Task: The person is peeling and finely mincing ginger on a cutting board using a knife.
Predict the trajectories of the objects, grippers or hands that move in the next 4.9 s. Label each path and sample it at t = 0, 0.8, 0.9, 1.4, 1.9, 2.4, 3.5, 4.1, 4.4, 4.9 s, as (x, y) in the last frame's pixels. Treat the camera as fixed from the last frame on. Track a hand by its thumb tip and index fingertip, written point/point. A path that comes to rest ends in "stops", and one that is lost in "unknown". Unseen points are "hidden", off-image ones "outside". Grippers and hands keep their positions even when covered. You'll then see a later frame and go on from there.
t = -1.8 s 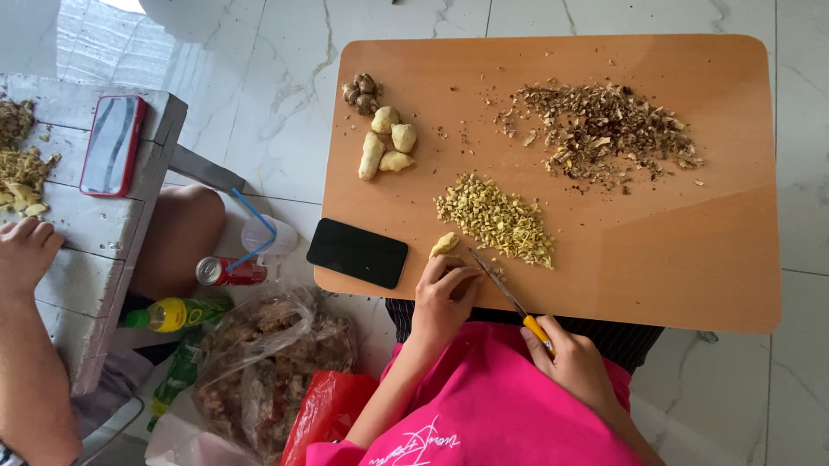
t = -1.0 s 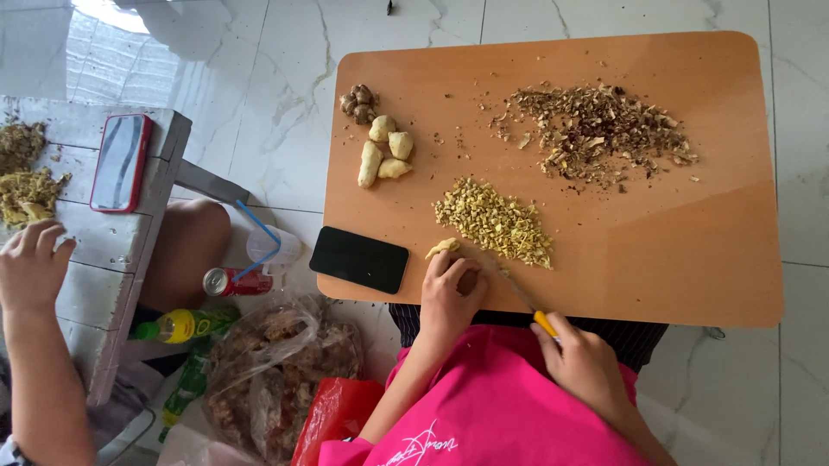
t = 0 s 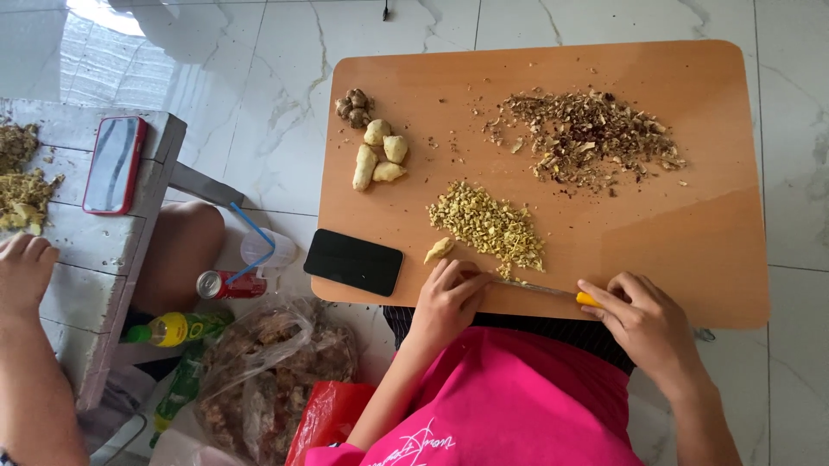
yellow-handled knife: (565, 295) (594, 288) (597, 288) (603, 274) (592, 282) (579, 261) (580, 275) (580, 286) (580, 289) (574, 263)
left hand: (485, 281)/(492, 275) (464, 370)/(470, 369) (467, 364)/(464, 365) (515, 282)/(525, 284) (529, 292)/(531, 285) (503, 270)/(508, 273) (505, 266)/(518, 269) (506, 266)/(516, 265) (508, 268)/(516, 270) (501, 264)/(508, 263)
right hand: (603, 310)/(583, 281) (606, 304)/(604, 279) (610, 304)/(609, 279) (622, 280)/(617, 266) (621, 292)/(609, 274) (597, 262)/(592, 252) (602, 277)/(596, 272) (598, 291)/(594, 282) (601, 296)/(594, 287) (597, 259)/(586, 254)

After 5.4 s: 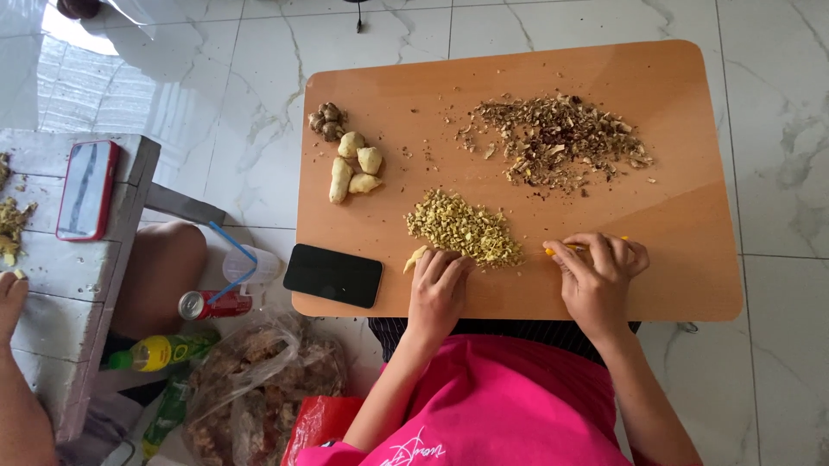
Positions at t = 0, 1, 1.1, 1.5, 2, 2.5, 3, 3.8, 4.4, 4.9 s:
yellow-handled knife: (536, 254) (531, 251) (531, 250) (534, 252) (534, 258) (534, 258) (531, 252) (532, 244) (527, 240) (527, 247)
left hand: (467, 262)/(472, 264) (465, 264)/(468, 265) (465, 263)/(468, 266) (466, 262)/(469, 265) (464, 268)/(467, 269) (463, 267)/(468, 269) (460, 262)/(466, 266) (458, 255)/(462, 255) (455, 247)/(461, 247) (458, 258)/(463, 259)
right hand: (558, 249)/(551, 243) (544, 248)/(547, 242) (543, 248)/(544, 244) (547, 248)/(546, 243) (548, 259)/(547, 253) (547, 257)/(548, 253) (544, 250)/(545, 246) (542, 240)/(539, 235) (542, 239)/(540, 233) (538, 246)/(540, 239)

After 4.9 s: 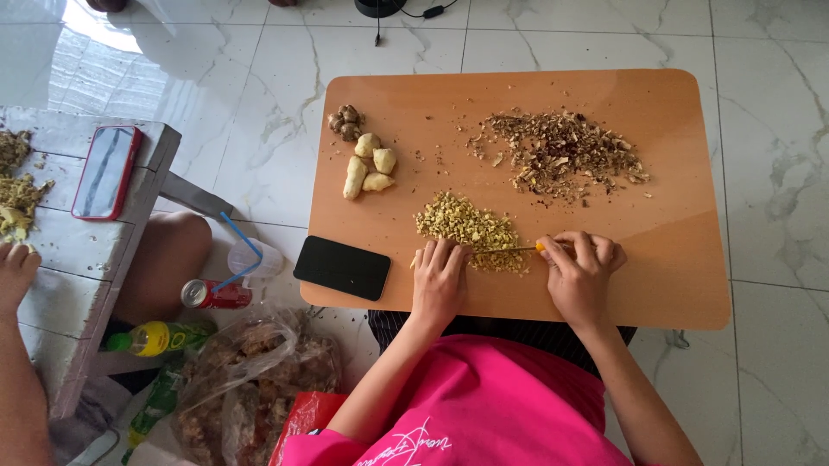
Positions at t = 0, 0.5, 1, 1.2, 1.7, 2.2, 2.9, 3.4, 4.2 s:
yellow-handled knife: (531, 247) (532, 243) (528, 243) (528, 243) (528, 248) (530, 246) (528, 249) (523, 225) (521, 230)
left hand: (466, 254)/(470, 254) (464, 247)/(467, 252) (463, 249)/(464, 254) (464, 253)/(465, 252) (465, 249)/(465, 253) (460, 250)/(465, 253) (464, 253)/(465, 258) (456, 231)/(458, 229) (453, 237)/(457, 235)
right hand: (541, 247)/(543, 242) (546, 244)/(545, 237) (542, 243)/(540, 238) (541, 242)/(538, 239) (539, 249)/(540, 244) (545, 248)/(541, 243) (543, 249)/(540, 245) (534, 228)/(534, 220) (533, 232)/(531, 225)

